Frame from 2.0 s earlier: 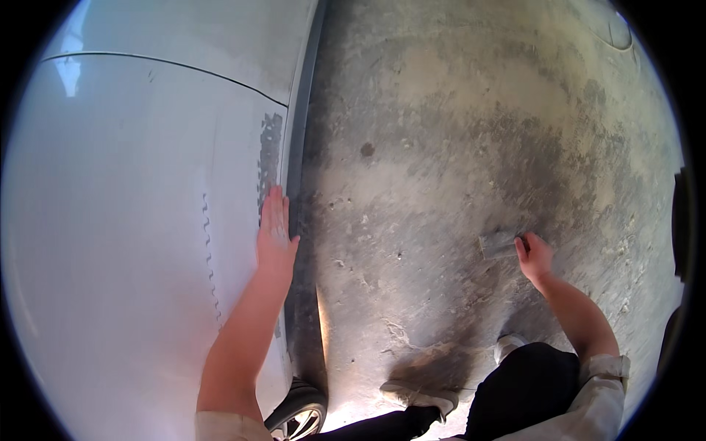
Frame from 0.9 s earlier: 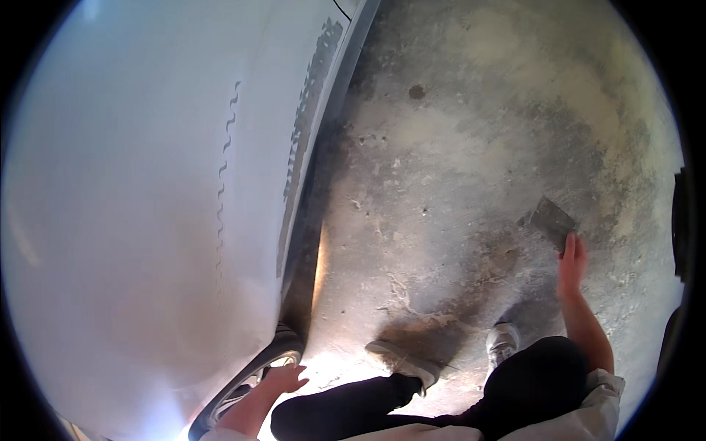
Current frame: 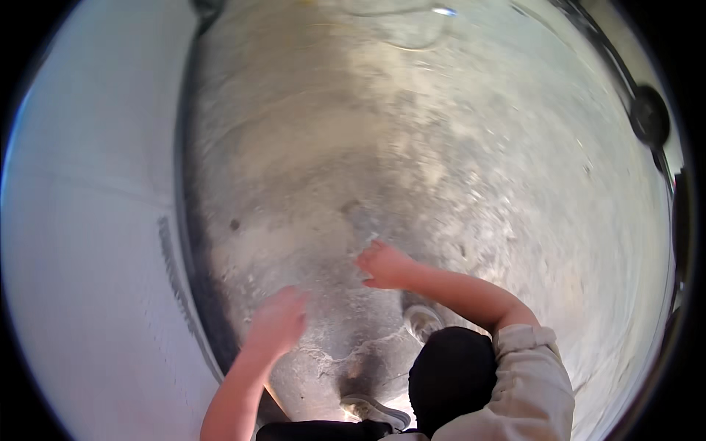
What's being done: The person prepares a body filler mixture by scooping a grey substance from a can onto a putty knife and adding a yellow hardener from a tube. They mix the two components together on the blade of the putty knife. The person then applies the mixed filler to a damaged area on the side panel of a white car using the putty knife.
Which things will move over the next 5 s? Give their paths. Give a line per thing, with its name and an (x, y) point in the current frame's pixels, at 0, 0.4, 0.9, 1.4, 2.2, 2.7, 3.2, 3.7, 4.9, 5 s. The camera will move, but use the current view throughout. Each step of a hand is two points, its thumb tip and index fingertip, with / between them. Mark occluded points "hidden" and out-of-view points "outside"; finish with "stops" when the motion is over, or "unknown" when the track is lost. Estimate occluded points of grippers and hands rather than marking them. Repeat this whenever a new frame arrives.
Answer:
blue body filler can: hidden (480, 412) (480, 412) (480, 412) (468, 399) (462, 373) (463, 374) (464, 374) (442, 249) (442, 249)
white and blue hardener tube: hidden hidden (485, 430) (485, 430) (482, 407) (479, 390) (473, 389) (474, 387) (450, 244) (450, 244)
putty knife with handle: hidden (513, 359) (513, 359) (513, 359) (513, 359) (513, 359) (513, 359) (513, 359) (495, 346) (491, 347)
large yellowish flat spreader: hidden (487, 423) (487, 423) (487, 423) (469, 418) (464, 400) (454, 399) (455, 396) (443, 274) (443, 274)
left hand: (305, 313)/(307, 292) (188, 339)/(189, 323) (192, 366)/(191, 350) (176, 354)/(178, 342) (188, 361)/(189, 347) (190, 363)/(192, 349) (186, 366)/(190, 353) (197, 365)/(197, 350) (188, 361)/(194, 348) (193, 366)/(198, 351)
right hand: (361, 283)/(352, 260) (547, 289)/(555, 285) (510, 423)/(517, 428) (502, 422)/(492, 430) (493, 401)/(490, 403) (494, 363)/(497, 360) (510, 407)/(494, 394) (486, 395)/(471, 384) (482, 355)/(497, 363) (473, 367)/(481, 371)

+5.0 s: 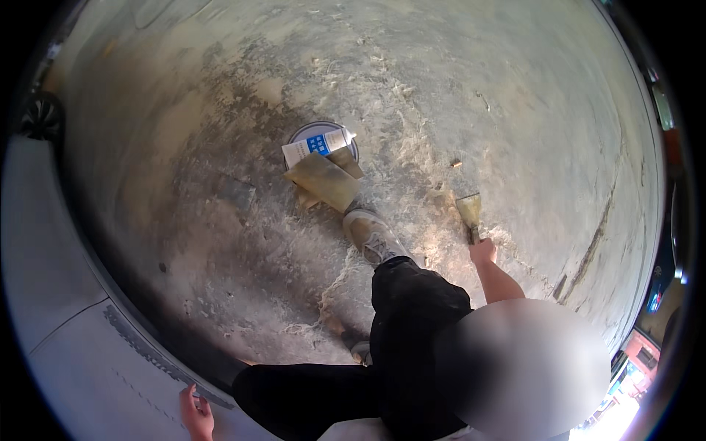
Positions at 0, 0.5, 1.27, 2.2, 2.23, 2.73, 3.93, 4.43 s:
putty knife with handle: (470, 214) (417, 146) (201, 324) (202, 327) (195, 327) (214, 380) (228, 360) (234, 369)
left hand: (200, 401)/(192, 387) (210, 395)/(201, 383) (197, 361)/(191, 355) (251, 335)/(236, 333) (246, 336)/(228, 335) (248, 330)/(214, 328) (265, 305)/(235, 298) (238, 331)/(220, 332)
right hand: (469, 242)/(483, 241) (439, 187)/(443, 175) (213, 270)/(206, 252) (238, 278)/(242, 265) (233, 280)/(240, 269) (252, 328)/(256, 314) (270, 302)/(263, 291) (274, 310)/(265, 299)

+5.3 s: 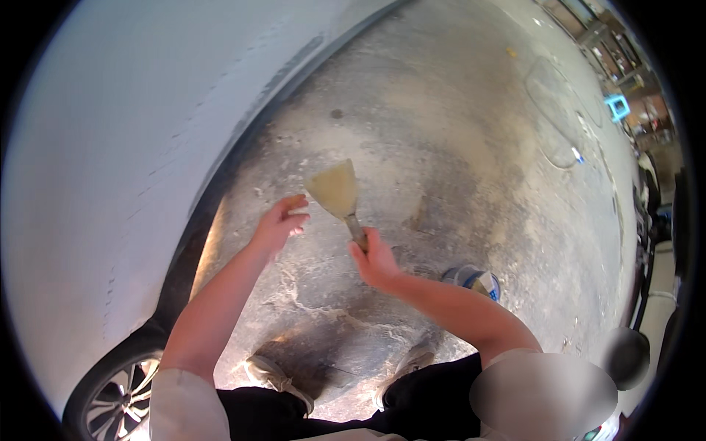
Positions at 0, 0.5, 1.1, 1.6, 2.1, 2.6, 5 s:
putty knife with handle: (339, 195) (300, 203) (327, 228) (348, 214) (309, 233) (330, 291) hidden
large yellowish flat spreader: hidden hidden (468, 306) (489, 272) (420, 203) (409, 246) hidden
left hand: (298, 206)/(306, 204) (308, 221)/(314, 225) (319, 247)/(324, 255) (341, 241)/(350, 238) (320, 239)/(321, 218) (343, 291)/(346, 250) (386, 259)/(368, 210)
right hand: (349, 247)/(359, 234) (415, 189)/(416, 193) (463, 321)/(482, 320) (488, 287)/(491, 268) (424, 192)/(418, 163) (398, 238)/(404, 219) (397, 215)/(403, 207)

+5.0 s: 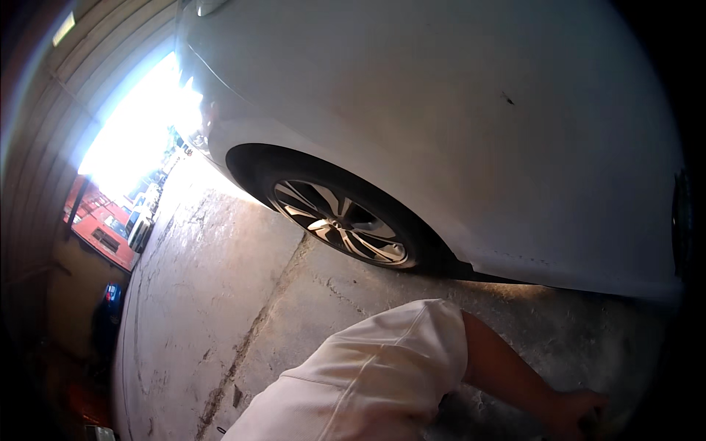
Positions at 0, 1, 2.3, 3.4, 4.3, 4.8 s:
left hand: (577, 440)/(601, 415) (552, 433)/(579, 418) (548, 433)/(569, 426) (547, 431)/(582, 422) outside outside/(538, 440)
right hand: (596, 430)/(594, 431) (578, 430)/(577, 436) (576, 433)/(578, 434) (592, 430)/(590, 432) (582, 425)/(580, 431) (577, 427)/(579, 430)

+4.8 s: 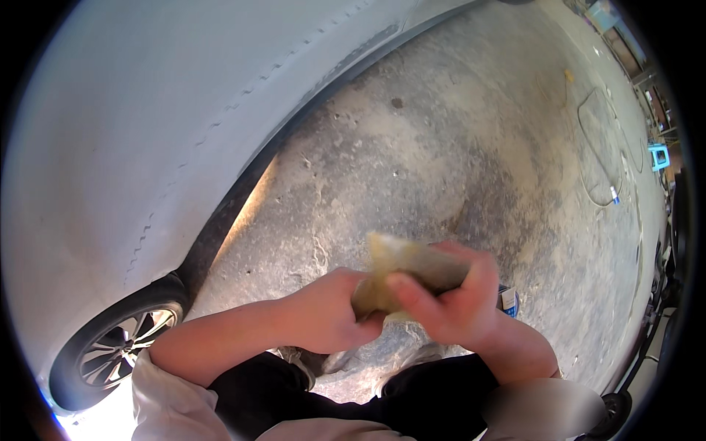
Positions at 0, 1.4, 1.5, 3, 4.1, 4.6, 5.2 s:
putty knife with handle: (371, 298) (363, 254) (361, 252) (356, 247) (403, 307) (406, 306) (413, 300)
large yellowish flat spreader: (415, 267) (402, 221) (402, 221) (416, 198) (446, 239) (445, 261) (425, 261)
left hand: (379, 323)/(392, 304) (370, 250)/(374, 245) (369, 247)/(372, 244) (371, 268)/(352, 205) (418, 284)/(407, 289) (423, 291)/(403, 293) (423, 303)/(399, 271)
right hand: (395, 273)/(411, 264) (413, 234)/(407, 224) (418, 230)/(414, 222) (433, 203)/(435, 199) (447, 188)/(426, 218) (449, 211)/(409, 242) (398, 236)/(366, 258)

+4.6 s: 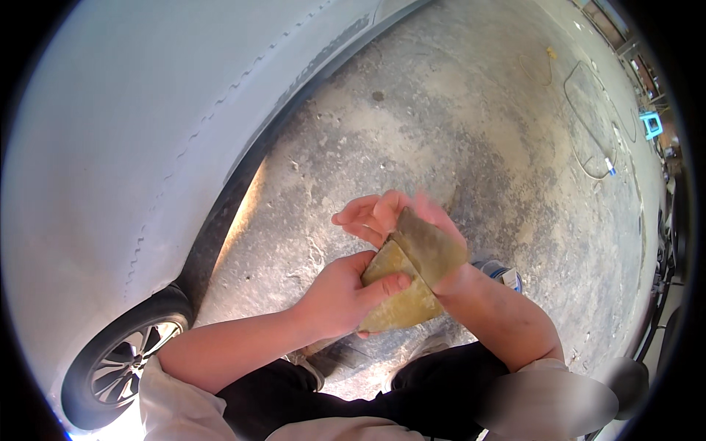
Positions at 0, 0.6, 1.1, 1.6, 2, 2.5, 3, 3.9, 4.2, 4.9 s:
white and blue hardener tube: (511, 280) (511, 280) (511, 280) (511, 280) (511, 280) (511, 280) (511, 280) (518, 284) (533, 262) (501, 232)
putty knife with handle: (395, 295) (400, 288) (336, 228) (345, 236) (346, 237) (326, 237) (327, 249) (328, 252) (318, 250) (325, 249)
large yellowish flat spreader: (428, 245) (414, 249) (408, 251) (401, 228) (394, 208) (525, 229) (539, 304) (506, 249) stops
left hand: (409, 278)/(393, 283) (410, 290)/(383, 260) (343, 230)/(336, 217) (354, 243)/(351, 232) (352, 243)/(351, 233) (330, 243)/(329, 232) (330, 252)/(328, 243) (330, 255)/(328, 245) (320, 253)/(318, 243) (326, 254)/(324, 241)
right hand: (424, 193)/(385, 229) (380, 225)/(350, 251) (402, 193)/(392, 224) (397, 224)/(383, 206) (405, 227)/(396, 210) (528, 235)/(531, 235) (548, 298)/(548, 298) (507, 301)/(518, 287) (523, 275)/(532, 260) (482, 304)/(505, 289)

